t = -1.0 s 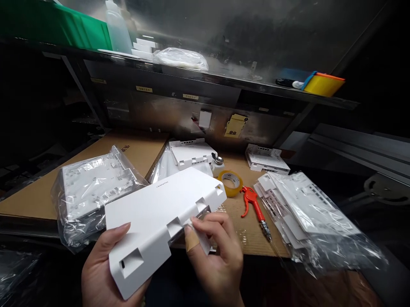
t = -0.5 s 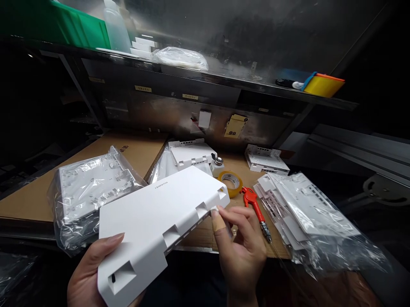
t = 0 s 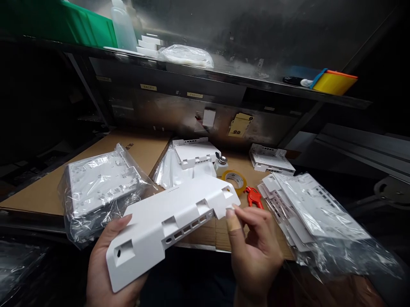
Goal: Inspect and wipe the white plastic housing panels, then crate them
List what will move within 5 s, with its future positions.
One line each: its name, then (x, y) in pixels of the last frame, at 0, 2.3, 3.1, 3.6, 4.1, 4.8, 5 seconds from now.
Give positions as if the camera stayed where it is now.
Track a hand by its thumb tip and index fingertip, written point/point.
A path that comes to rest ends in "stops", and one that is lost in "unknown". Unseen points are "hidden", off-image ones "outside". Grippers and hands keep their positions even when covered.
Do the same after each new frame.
white plastic Huawei housing panel: (170, 223) (184, 238) (189, 225) (198, 227) (196, 214) (179, 197) (177, 196)
small white wiping cloth: (233, 209) hidden (269, 227) (267, 232) (268, 221) (224, 157) (223, 157)
right hand: (229, 215)/(230, 212) (258, 220)/(247, 211) (275, 220)/(264, 214) (272, 220)/(260, 217) (267, 219)/(266, 212) (221, 156)/(224, 155) (222, 156)/(224, 157)

